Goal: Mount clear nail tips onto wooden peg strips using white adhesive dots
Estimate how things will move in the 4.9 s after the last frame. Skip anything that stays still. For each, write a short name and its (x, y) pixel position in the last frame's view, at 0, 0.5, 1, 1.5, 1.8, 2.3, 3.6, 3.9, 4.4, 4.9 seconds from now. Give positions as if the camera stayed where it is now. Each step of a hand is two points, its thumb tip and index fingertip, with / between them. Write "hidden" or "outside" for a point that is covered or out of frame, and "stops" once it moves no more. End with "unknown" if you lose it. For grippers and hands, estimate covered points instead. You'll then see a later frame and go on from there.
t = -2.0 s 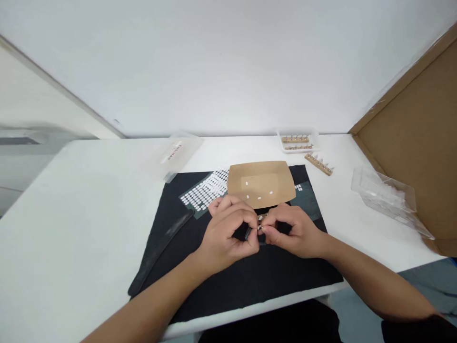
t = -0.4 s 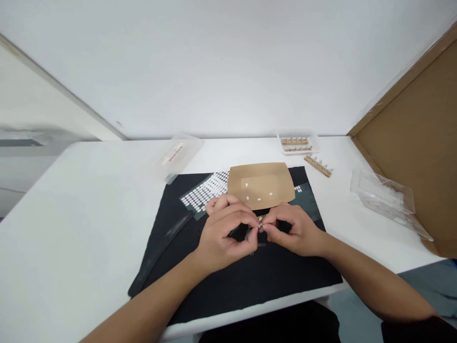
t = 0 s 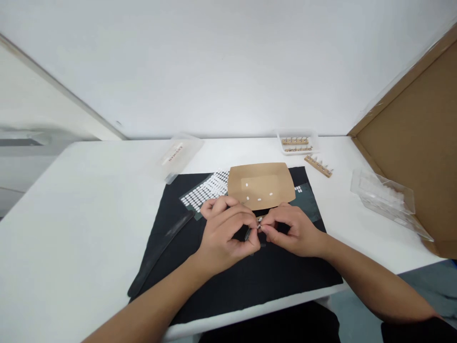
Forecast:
small metal peg: (259, 228) (259, 226) (260, 227) (264, 230) (266, 237) (266, 239) (283, 216) (283, 218) (278, 219) (282, 218)
left hand: (253, 223)/(254, 230) (251, 222)/(253, 228) (251, 222)/(252, 229) (264, 232)/(267, 229) (264, 236)/(269, 237) (258, 225)/(265, 224) (264, 228)/(261, 220) (266, 229)/(259, 222) (261, 225)/(262, 218) (257, 224)/(260, 221)
right hand: (261, 230)/(263, 236) (265, 223)/(258, 229) (264, 224)/(258, 233) (266, 227)/(263, 240) (267, 232)/(268, 246) (267, 236)/(264, 249) (287, 218)/(282, 217) (287, 218)/(281, 219) (280, 217)/(279, 218) (282, 219)/(283, 217)

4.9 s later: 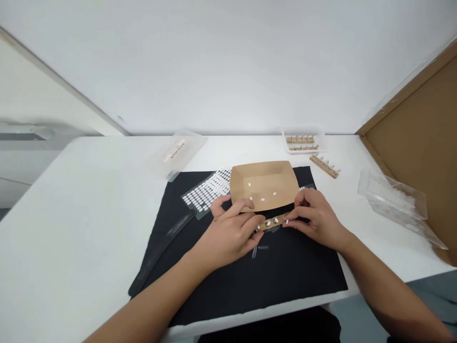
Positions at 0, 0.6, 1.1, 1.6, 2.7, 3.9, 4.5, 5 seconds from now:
wooden peg strip: (274, 222) (274, 225) (274, 224) (274, 224) (275, 225) (274, 229) (273, 232) (273, 232)
small metal peg: (276, 220) (276, 220) (276, 220) (276, 220) (276, 220) (279, 232) (308, 211) (307, 205)
left hand: (260, 226)/(264, 223) (259, 227)/(262, 225) (260, 227)/(261, 226) (261, 227)/(261, 227) (261, 228)/(261, 228) (261, 228)/(261, 228) (254, 217)/(258, 215) (248, 210)/(254, 209)
right hand: (286, 222)/(287, 219) (284, 223)/(286, 219) (287, 221)/(286, 220) (288, 218)/(287, 219) (288, 220)/(288, 221) (277, 224)/(277, 225) (299, 206)/(297, 206) (302, 201)/(295, 199)

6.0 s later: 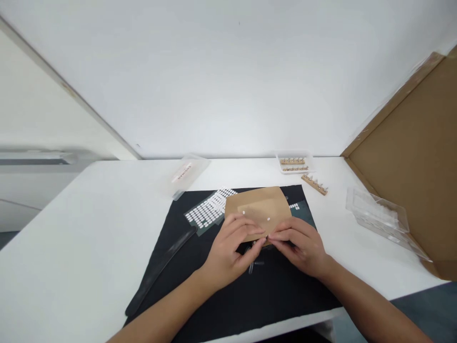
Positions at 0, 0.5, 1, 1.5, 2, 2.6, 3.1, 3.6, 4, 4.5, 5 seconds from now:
small metal peg: (268, 238) (267, 240) (264, 240) (260, 229) (260, 231) (259, 230) (257, 233) (260, 229) (259, 227) (260, 230) (263, 236)
left hand: (263, 237)/(266, 233) (264, 241)/(268, 240) (261, 240)/(265, 242) (251, 233)/(256, 233) (257, 233)/(259, 229) (256, 231)/(260, 234) (252, 233)/(255, 236) (257, 231)/(259, 232) (254, 227)/(256, 230) (255, 231)/(257, 233) (258, 236)/(262, 237)
right hand: (272, 240)/(270, 240) (271, 241)/(270, 241) (270, 243)/(267, 244) (260, 234)/(257, 227) (265, 233)/(263, 230) (265, 233)/(263, 234) (261, 235)/(262, 235) (264, 230)/(264, 232) (263, 230)/(263, 231) (263, 234)/(264, 235) (263, 241)/(262, 237)

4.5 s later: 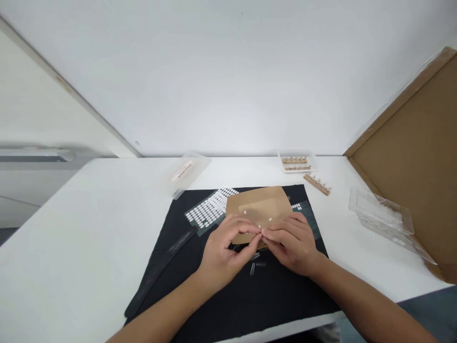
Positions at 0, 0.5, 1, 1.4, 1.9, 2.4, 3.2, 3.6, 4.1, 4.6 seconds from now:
small metal peg: (261, 232) (265, 238) (265, 240) (264, 235) (264, 235) (264, 235) (260, 235) (260, 236) (264, 236) (265, 244)
left hand: (257, 233)/(259, 235) (260, 238)/(264, 241) (261, 242)/(266, 243) (260, 236)/(267, 236) (259, 233)/(264, 236) (259, 233)/(263, 235) (254, 234)/(255, 240) (254, 233)/(255, 239) (260, 236)/(263, 238) (262, 243)/(266, 242)
right hand: (265, 236)/(266, 237) (265, 244)/(264, 239) (266, 245)/(266, 244) (268, 233)/(270, 240) (268, 233)/(269, 238) (268, 234)/(269, 237) (266, 233)/(267, 238) (265, 235)/(267, 240) (267, 237)/(268, 240) (267, 246)/(271, 249)

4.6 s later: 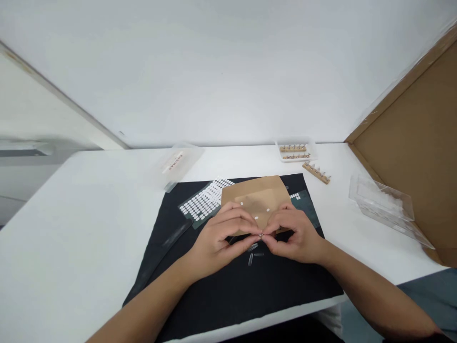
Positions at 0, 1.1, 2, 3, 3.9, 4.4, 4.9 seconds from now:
left hand: (257, 235)/(262, 234) (259, 239)/(260, 242) (256, 232)/(262, 233) (251, 228)/(253, 232) (248, 229)/(250, 233) (248, 230)/(252, 233) (247, 232)/(249, 236)
right hand: (264, 237)/(267, 240) (263, 240)/(268, 242) (270, 223)/(270, 228) (265, 229)/(264, 234) (262, 231)/(261, 235) (262, 233)/(261, 239) (263, 234)/(257, 238)

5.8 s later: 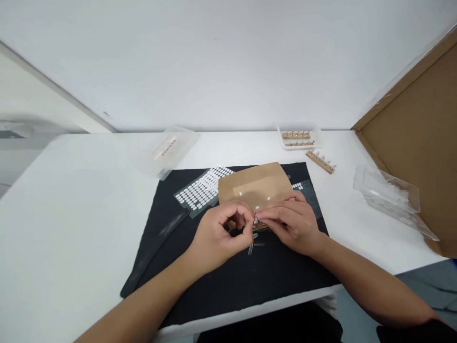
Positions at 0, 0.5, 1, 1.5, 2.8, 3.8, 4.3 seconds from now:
small metal peg: (256, 220) (258, 218) (259, 220) (263, 220) (272, 223) stops
left hand: (250, 225)/(251, 227) (255, 222)/(255, 222) (255, 221)/(255, 226) (243, 209)/(245, 213) (245, 211)/(249, 211) (260, 226)/(260, 222) (261, 228)/(261, 225)
right hand: (262, 216)/(260, 218) (264, 215)/(261, 218) (265, 216)/(260, 219) (265, 218)/(261, 218) (269, 225)/(276, 222) (269, 224)/(276, 218) (274, 221)/(274, 220)

